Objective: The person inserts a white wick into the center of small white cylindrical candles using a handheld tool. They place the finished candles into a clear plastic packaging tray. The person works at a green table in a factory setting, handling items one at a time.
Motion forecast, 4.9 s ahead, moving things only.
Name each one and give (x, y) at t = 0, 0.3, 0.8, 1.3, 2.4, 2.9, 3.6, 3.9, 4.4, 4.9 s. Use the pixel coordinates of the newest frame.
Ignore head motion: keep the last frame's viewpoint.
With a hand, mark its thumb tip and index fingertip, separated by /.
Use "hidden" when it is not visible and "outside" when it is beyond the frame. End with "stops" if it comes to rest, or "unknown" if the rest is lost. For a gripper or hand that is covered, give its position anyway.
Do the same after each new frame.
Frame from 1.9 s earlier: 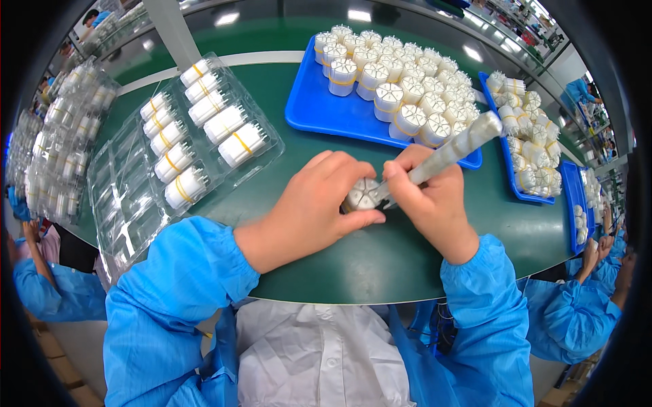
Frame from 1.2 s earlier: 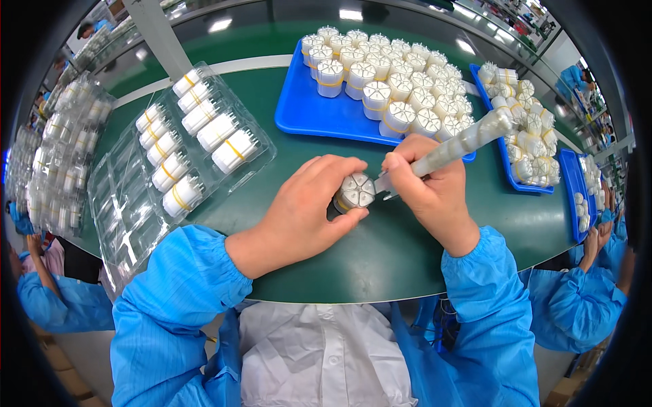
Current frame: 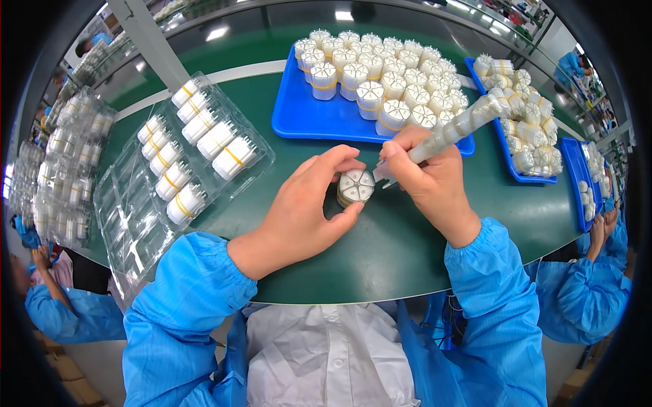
tape-wrapped hand tool: (442, 139) (427, 146) (429, 145) (469, 121) (452, 126) (457, 125) (441, 147) (431, 155) (432, 143) (437, 140)
white cylinder with yellow band: (354, 189) (355, 190) (359, 189) (295, 147) hidden hidden (288, 153) stops
white cylinder with yellow band: (370, 100) (370, 100) (370, 100) (370, 100) (345, 106) (355, 98) (361, 180) stops
left hand: (353, 205)/(355, 148) (358, 205)/(362, 145) (359, 210)/(368, 152) (293, 154)/(294, 122) (342, 106)/(350, 89) (359, 123)/(362, 83) (367, 198)/(371, 158) (371, 199)/(370, 159) (366, 200)/(372, 161) (366, 198)/(369, 140)
right hand: (384, 148)/(388, 159) (373, 160)/(379, 165) (376, 157)/(381, 164) (415, 117)/(412, 131) (403, 126)/(406, 137) (405, 127)/(406, 135) (384, 154)/(391, 160) (379, 162)/(389, 165) (383, 154)/(390, 163) (389, 148)/(392, 158)

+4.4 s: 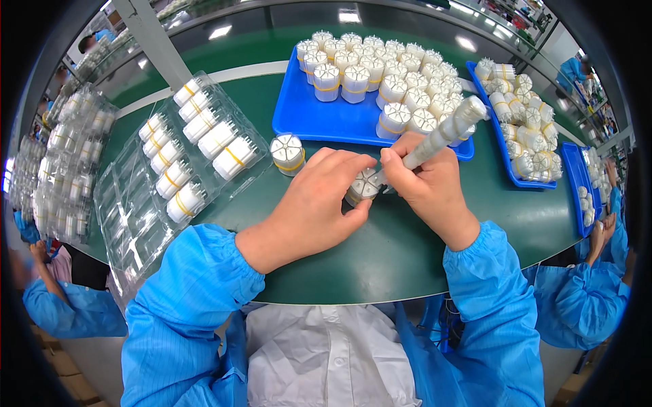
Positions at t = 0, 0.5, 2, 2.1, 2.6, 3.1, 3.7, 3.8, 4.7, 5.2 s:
tape-wrapped hand tool: (431, 144) (435, 142) (431, 141) (427, 140) (426, 146) (430, 149) (426, 152) (426, 152) (332, 163) (344, 145)
white cylinder with yellow band: (287, 154) (287, 154) (287, 154) (287, 154) (287, 154) (236, 145) hidden hidden hidden hidden
white cylinder with yellow band: (363, 186) (361, 183) (364, 181) (362, 181) (267, 184) (226, 180) hidden hidden hidden hidden
white cylinder with yellow band: (326, 82) (326, 82) (326, 82) (326, 82) (326, 82) (326, 82) (326, 82) (326, 82) (326, 84) (314, 99)
left hand: (365, 201)/(371, 162) (365, 198)/(368, 141) (364, 198)/(367, 148) (366, 197)/(369, 155) (282, 194)/(272, 142) (229, 143)/(211, 122) (131, 150)/(125, 148) (131, 150)/(124, 150) (325, 83)/(319, 61) (301, 117)/(305, 75)
right hand: (382, 155)/(389, 164) (388, 149)/(391, 160) (381, 151)/(384, 157) (379, 150)/(381, 158) (378, 153)/(384, 163) (387, 153)/(396, 163) (384, 158)/(392, 166) (383, 159)/(391, 167) (345, 182)/(357, 175) (344, 171)/(355, 173)

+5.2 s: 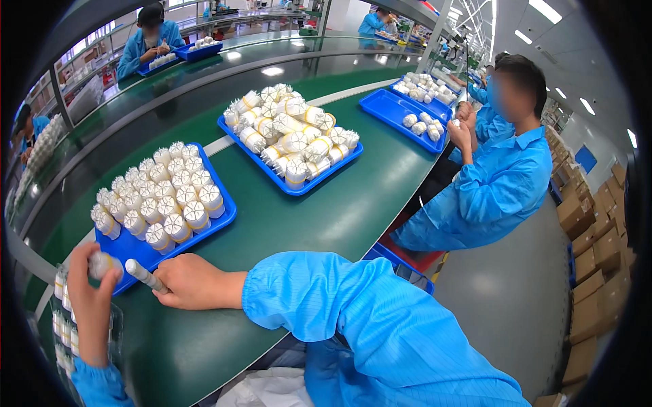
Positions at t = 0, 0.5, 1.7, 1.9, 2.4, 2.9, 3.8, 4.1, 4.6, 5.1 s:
tape-wrapped hand tool: (149, 278) (183, 250) (174, 259) (175, 259) (180, 262) (176, 257) (185, 234) (204, 187) (172, 219) (182, 239)
white cylinder with yellow band: (104, 268) (159, 316) (162, 317) (166, 314) (166, 314) (165, 315) (135, 315) (131, 316) (125, 317) (120, 318)
white cylinder with yellow band: (160, 238) (160, 238) (160, 238) (160, 238) (160, 238) (160, 238) (160, 238) (160, 238) (161, 273) (166, 310)
left hand: (115, 276)/(97, 248) (179, 324)/(153, 293) (180, 325)/(149, 293) (180, 322)/(156, 293) (183, 323)/(151, 288) (181, 324)/(150, 288) (154, 321)/(126, 291) (130, 307)/(111, 282) (156, 249)/(152, 223) (178, 319)/(158, 294)
right hand: (161, 296)/(170, 291) (168, 279)/(179, 279) (155, 292)/(166, 289) (155, 290)/(165, 289) (156, 292)/(166, 289) (156, 291)/(166, 288) (155, 264)/(163, 268) (161, 222)/(169, 229) (144, 246)/(153, 253) (157, 273)/(164, 279)

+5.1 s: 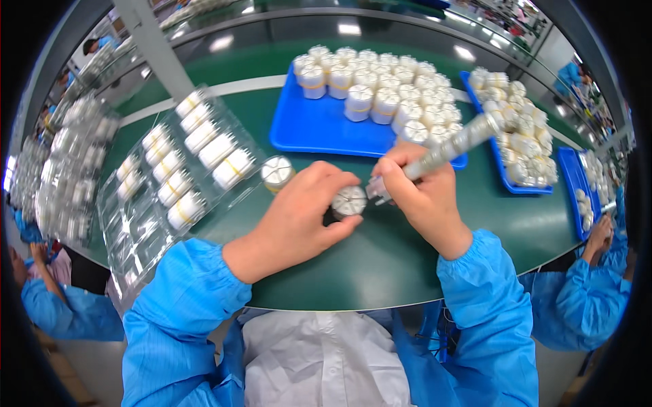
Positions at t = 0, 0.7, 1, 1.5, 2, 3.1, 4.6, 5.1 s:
tape-wrapped hand tool: (438, 156) (420, 170) (425, 163) (428, 163) (425, 159) (413, 166) (413, 167) (367, 206)
white cylinder with yellow band: (347, 203) (350, 205) (349, 203) (348, 205) (349, 206) (349, 210) (139, 222) hidden
left hand: (349, 219)/(353, 183) (356, 223)/(353, 177) (353, 223)/(353, 173) (351, 221)/(351, 172) (346, 222)/(349, 169) (359, 229)/(358, 172) (119, 171)/(117, 178) (161, 132)/(161, 127)
right hand: (379, 165)/(379, 175) (365, 178)/(371, 184) (372, 170)/(377, 178) (371, 172)/(376, 178) (370, 173)/(374, 180) (364, 178)/(369, 182) (373, 174)/(382, 183) (340, 214)/(351, 208)

